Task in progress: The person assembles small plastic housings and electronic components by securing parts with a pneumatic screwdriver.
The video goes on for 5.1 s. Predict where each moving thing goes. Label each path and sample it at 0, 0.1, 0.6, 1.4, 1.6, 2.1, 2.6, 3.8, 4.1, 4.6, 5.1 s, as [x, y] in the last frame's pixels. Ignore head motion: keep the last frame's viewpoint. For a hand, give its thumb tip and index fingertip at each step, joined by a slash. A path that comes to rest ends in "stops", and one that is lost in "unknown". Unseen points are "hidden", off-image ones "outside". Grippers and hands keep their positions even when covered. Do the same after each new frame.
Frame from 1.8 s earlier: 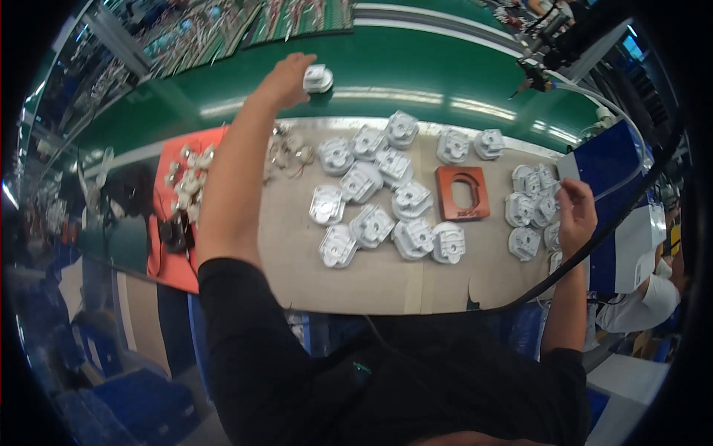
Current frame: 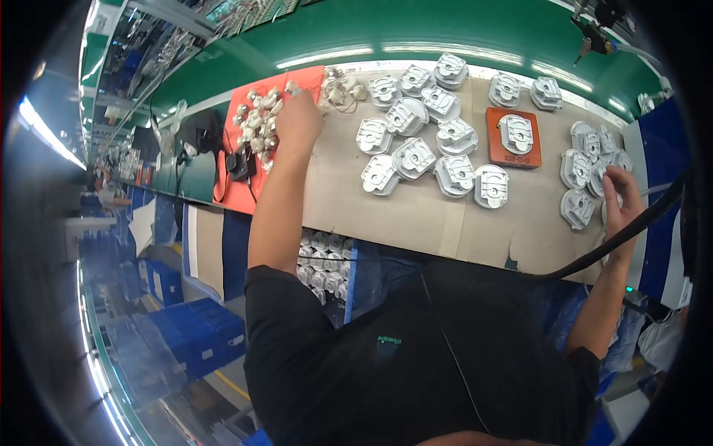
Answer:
small wired motor: hidden hidden [274, 59] [545, 120] [545, 121] [543, 122] [524, 121] [528, 115] [521, 120] stops
pneumatic screwdriver: [605, 16] [605, 16] [605, 16] [605, 16] [605, 16] [605, 16] [605, 16] [544, 58] [549, 59] [527, 60] [523, 54]
left hand: [313, 106]/[309, 101] [317, 108]/[314, 101] [274, 64]/[258, 58] [517, 117]/[509, 103] [519, 117]/[509, 103] [519, 121]/[512, 104] [514, 126]/[506, 110] [518, 126]/[509, 108] [511, 134]/[506, 111] [498, 142]/[500, 113] [502, 134]/[501, 103]
right hand: [607, 180]/[609, 171] [601, 173]/[603, 165] [610, 178]/[614, 168] [604, 173]/[608, 166] [605, 172]/[608, 164] [604, 165]/[608, 157] unknown

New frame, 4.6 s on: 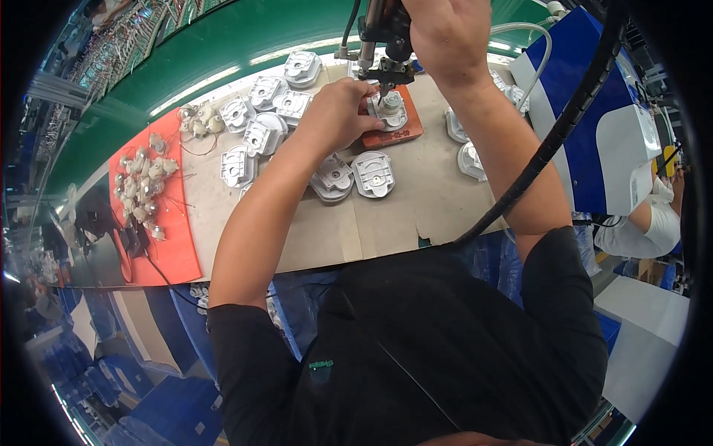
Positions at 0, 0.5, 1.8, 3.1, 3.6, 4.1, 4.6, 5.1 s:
white plastic housing: [389, 111] [389, 111] [149, 311] [274, 333] [270, 335] hidden hidden hidden
white plastic housing: hidden hidden [349, 33] [429, 36] [381, 111] [393, 112] [388, 108] [388, 108]
small wired motor: [391, 103] [391, 103] [138, 336] hidden hidden hidden hidden hidden
small wired motor: hidden hidden hidden hidden hidden hidden [182, 116] [149, 99]
pneumatic screwdriver: [390, 25] [382, 20] outside stops
left hand: [379, 128]/[374, 94] [381, 117]/[372, 83] [165, 329]/[138, 318] [278, 329]/[277, 334] [276, 336]/[275, 346] [164, 215]/[159, 210] [190, 127]/[180, 114] [149, 100]/[145, 70]
right hand: outside outside [345, 36]/[368, 22] [438, 43]/[440, 24] [406, 117]/[387, 87] [419, 124]/[397, 86] [447, 138]/[431, 99] [471, 144]/[461, 104]

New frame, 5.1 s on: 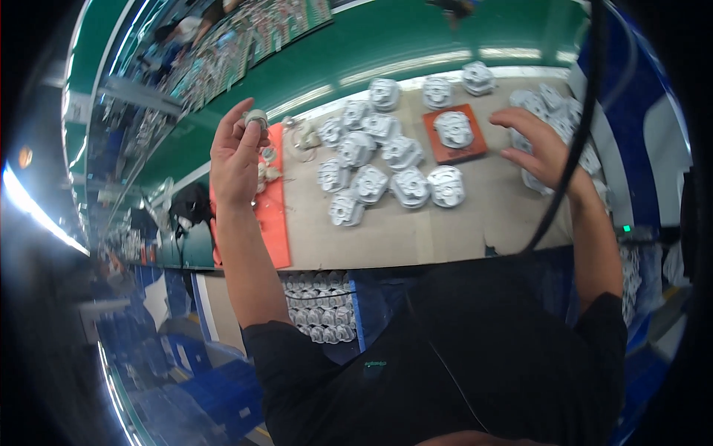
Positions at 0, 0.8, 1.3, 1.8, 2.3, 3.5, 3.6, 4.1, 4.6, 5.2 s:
small wired motor: [255, 120] [211, 122] [417, 102] [440, 111] [436, 116] [442, 119] stops
pneumatic screwdriver: [457, 6] [457, 6] [457, 6] [457, 6] hidden hidden [411, 16] [447, 68] [441, 71] [451, 68]
left hand: [256, 122]/[249, 100] [195, 115]/[203, 112] [408, 84]/[411, 90] [452, 112]/[431, 108] [438, 119]/[433, 105] [445, 128]/[439, 112] [445, 131]/[438, 114] [445, 130]/[440, 116] [445, 131]/[439, 118] [442, 137]/[433, 118]
right hand: [512, 153]/[498, 118] [516, 144]/[503, 108] [516, 147]/[506, 114] [527, 139]/[519, 110] [526, 135]/[518, 105] unknown

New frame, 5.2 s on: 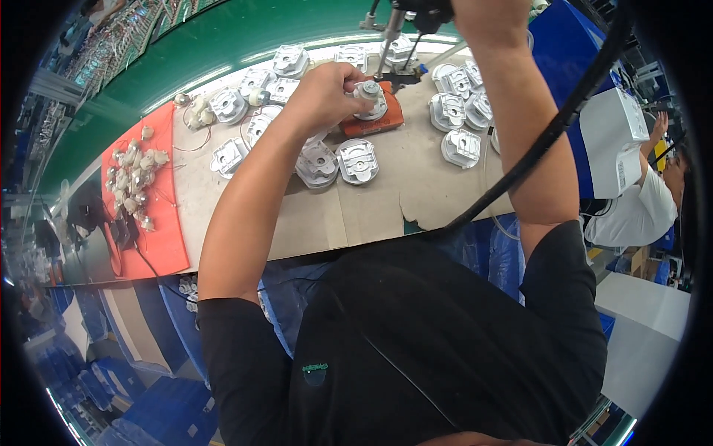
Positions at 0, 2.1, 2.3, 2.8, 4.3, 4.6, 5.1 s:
white plastic housing: [370, 103] [468, 142] [486, 161] stops
white plastic housing: hidden outside outside [314, 4] [365, 98] stops
small wired motor: hidden hidden hidden hidden hidden [202, 60] [306, 51]
pneumatic screwdriver: [421, 16] outside outside stops
left hand: [368, 106]/[358, 86] [476, 156]/[476, 133] [331, 41]/[318, 24] [307, 18]/outside [246, 98]/[266, 79] [205, 68]/[208, 48] [300, 53]/[306, 34]

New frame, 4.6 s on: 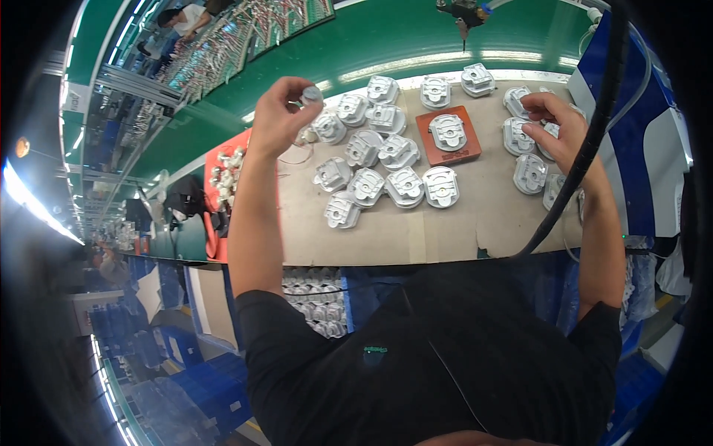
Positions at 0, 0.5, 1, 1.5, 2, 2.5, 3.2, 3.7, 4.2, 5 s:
small wired motor: [311, 97] [390, 97] [446, 122] [447, 123] [449, 121] [450, 119] [444, 121] [444, 125] [448, 126] [451, 130]
pneumatic screwdriver: [466, 10] [466, 10] [466, 10] [466, 10] [466, 10] [460, 10] [453, 10] [466, 65] [458, 78] [468, 61]
left hand: [314, 104]/[315, 87] [388, 98]/[391, 81] [439, 123]/[455, 112] [447, 127]/[455, 118] [447, 122]/[456, 111] [450, 122]/[454, 108] [456, 127]/[455, 111] [447, 132]/[444, 115] [450, 132]/[445, 117] [437, 145]/[431, 111]

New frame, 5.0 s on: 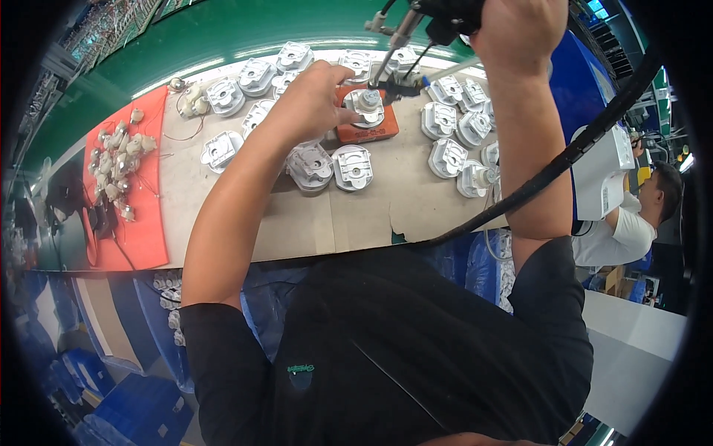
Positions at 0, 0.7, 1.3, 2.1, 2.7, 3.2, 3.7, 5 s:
white plastic housing: [364, 108] [364, 108] [364, 108] [369, 102] [157, 339] [261, 332] [239, 328] hidden
white plastic housing: hidden hidden [490, 21] [490, 21] [429, 16] [479, 30] [407, 96] [372, 103]
pneumatic screwdriver: [437, 22] [385, 40] outside outside stops
left hand: [354, 116]/[350, 76] [333, 115]/[331, 82] [340, 124]/[332, 92] [371, 94]/[368, 80] [153, 351]/[151, 352] [252, 333]/[254, 341] [249, 335]/[243, 340] [164, 106]/[154, 94]

